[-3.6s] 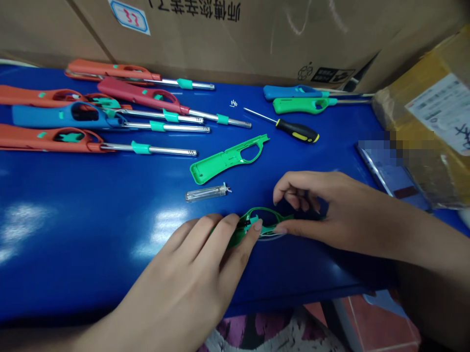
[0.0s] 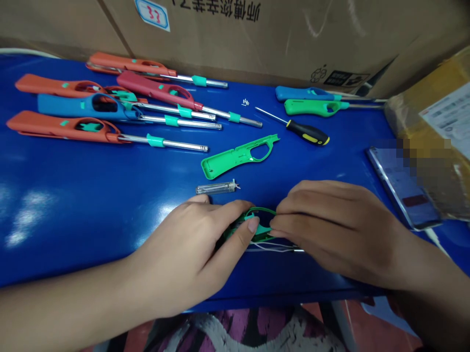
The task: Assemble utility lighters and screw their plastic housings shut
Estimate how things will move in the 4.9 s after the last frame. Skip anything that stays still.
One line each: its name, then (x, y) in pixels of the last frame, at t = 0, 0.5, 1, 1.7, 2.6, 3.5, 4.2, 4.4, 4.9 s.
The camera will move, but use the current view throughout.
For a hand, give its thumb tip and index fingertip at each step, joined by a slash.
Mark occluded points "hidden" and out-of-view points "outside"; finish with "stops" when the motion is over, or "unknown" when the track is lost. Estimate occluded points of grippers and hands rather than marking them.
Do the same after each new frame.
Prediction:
open green lighter body with metal wand: (262, 225) (262, 224) (262, 225) (271, 235) (266, 243) (263, 248) (263, 234) (260, 225) (267, 205)
left hand: (255, 223)/(255, 226) (254, 221)/(255, 219) (253, 229)/(257, 221) (259, 249)/(263, 217) (252, 244)/(248, 238) (248, 250)/(243, 266) (249, 238)/(247, 251) (252, 233)/(251, 239) (239, 213)/(269, 186)
right hand: (285, 231)/(272, 231) (285, 235)/(274, 236) (289, 241)/(281, 239) (292, 245)/(292, 234) (290, 258)/(284, 236) (278, 250)/(280, 250) (270, 243)/(267, 226) (269, 236)/(265, 225) (270, 210)/(273, 212)

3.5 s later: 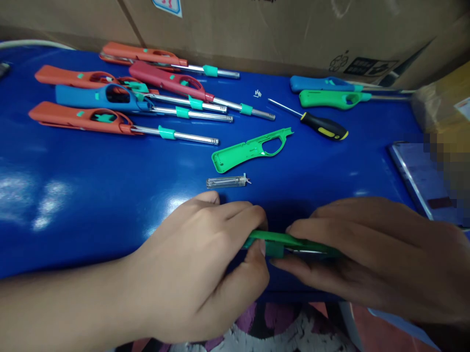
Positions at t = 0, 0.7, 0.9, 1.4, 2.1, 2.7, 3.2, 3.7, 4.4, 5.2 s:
open green lighter body with metal wand: (278, 243) (277, 230) (274, 221) (280, 200) (283, 199) (277, 197) stops
left hand: (262, 245)/(256, 261) (263, 233)/(259, 246) (266, 228)/(264, 234) (252, 207)/(284, 180) (259, 227)/(277, 202) (249, 223)/(268, 203) (252, 223)/(268, 202) (250, 228)/(269, 203) (238, 232)/(267, 205) (259, 222)/(277, 202)
right hand: (296, 247)/(295, 246) (284, 239)/(281, 221) (283, 232)/(279, 221) (283, 206)/(286, 208) (314, 218)/(312, 215) (319, 198)/(299, 203) (334, 203)/(302, 212) (340, 206)/(309, 214) (299, 202)/(292, 196) (285, 205)/(286, 209)

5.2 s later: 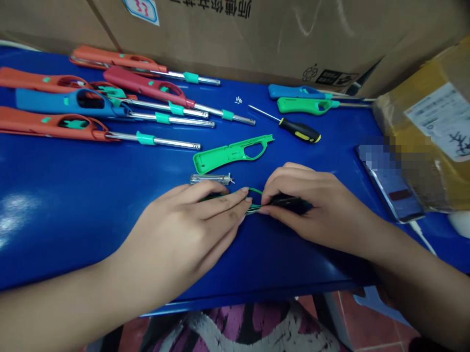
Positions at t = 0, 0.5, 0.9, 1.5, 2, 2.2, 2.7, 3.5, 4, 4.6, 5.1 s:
open green lighter body with metal wand: (255, 200) (254, 202) (256, 203) (258, 203) (259, 207) (248, 210) (245, 210) (245, 207) stops
clear lighter fuel tank: (211, 179) (211, 179) (211, 179) (211, 179) (211, 179) (211, 180) (209, 183) (214, 203) (227, 203) (230, 206) (229, 207)
left hand: (240, 224)/(256, 203) (242, 217)/(254, 208) (239, 214)/(255, 207) (240, 213)/(260, 207) (246, 214)/(260, 202) (239, 208)/(257, 195) (215, 188)/(218, 180) (221, 208)/(226, 208) (232, 211)/(243, 205) (234, 216)/(244, 209) (236, 216)/(244, 210)
right hand: (264, 206)/(265, 210) (268, 203)/(263, 204) (272, 197)/(268, 195) (271, 201)/(282, 207) (268, 215)/(269, 211) (260, 233)/(253, 226) (255, 223)/(255, 227) (257, 215)/(250, 220) stops

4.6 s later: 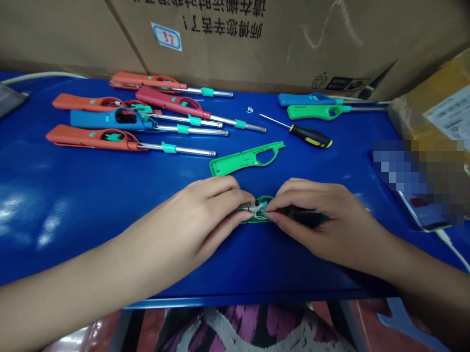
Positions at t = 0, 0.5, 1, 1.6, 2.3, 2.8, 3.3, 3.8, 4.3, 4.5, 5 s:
left hand: (250, 217)/(258, 211) (251, 217)/(258, 212) (253, 218)/(261, 212) (253, 217)/(266, 213) (255, 217)/(268, 212) (256, 217)/(271, 211) (255, 217)/(269, 204) (257, 216)/(266, 207) (254, 211)/(262, 192) (253, 215)/(255, 193) (247, 208)/(256, 198)
right hand: (274, 214)/(265, 218) (271, 213)/(264, 218) (271, 212)/(266, 219) (271, 209)/(265, 218) (271, 210)/(265, 217) (272, 210)/(265, 219) (272, 208)/(266, 214) (270, 207)/(266, 215) (267, 208)/(261, 204) (267, 205)/(261, 202) (269, 206)/(258, 201)

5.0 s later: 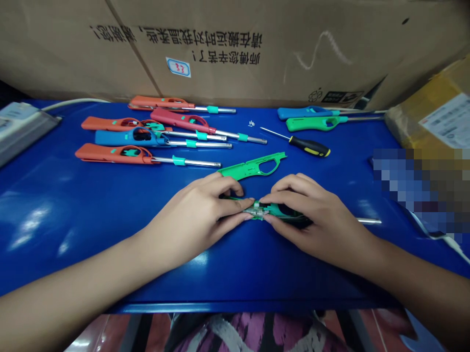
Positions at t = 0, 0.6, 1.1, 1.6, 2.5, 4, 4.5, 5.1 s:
open green lighter body with metal wand: (270, 210) (263, 215) (263, 209) (273, 210) (275, 209) (282, 208) (280, 208) (272, 203)
left hand: (250, 216)/(258, 206) (243, 219)/(249, 209) (248, 222)/(247, 213) (246, 210)/(252, 208) (251, 222)/(253, 220) (252, 229)/(270, 216) (249, 230)/(272, 218) (239, 224)/(263, 214)
right hand: (271, 214)/(260, 209) (262, 224)/(251, 212) (262, 221)/(251, 211) (271, 208)/(262, 192) (264, 209)/(262, 201) (309, 205)/(310, 204) (309, 209)/(311, 210) (316, 207)/(302, 217)

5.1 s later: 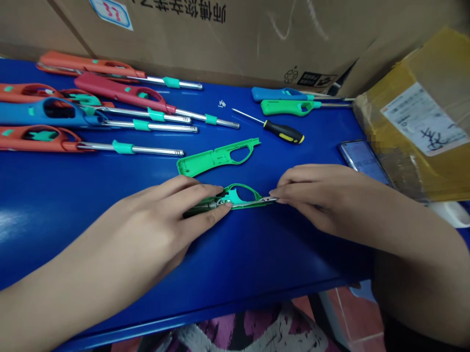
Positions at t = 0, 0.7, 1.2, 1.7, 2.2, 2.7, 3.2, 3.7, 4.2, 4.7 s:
clear lighter fuel tank: (204, 207) (197, 206) (196, 206) (202, 211) (201, 212) (200, 212) (199, 213) (196, 216) stops
green plastic housing cover: (217, 157) (217, 157) (217, 157) (217, 157) (217, 157) (217, 157) (217, 157) (218, 157) (221, 162) (229, 179)
left hand: (200, 226)/(232, 211) (189, 222)/(225, 208) (193, 226)/(223, 210) (199, 228)/(227, 211) (201, 232)/(226, 213) (208, 225)/(229, 206) (208, 219)/(229, 197) (199, 178)/(201, 163) (194, 171)/(206, 162) (207, 193)/(218, 181)
right hand: (288, 199)/(274, 210) (276, 204)/(267, 209) (266, 200)/(258, 202) (257, 196)/(254, 196) (260, 201)/(250, 195) (267, 196)/(258, 190) (264, 194)/(260, 188) (276, 167)/(270, 166) (265, 179)/(262, 155) (263, 187)/(251, 152)

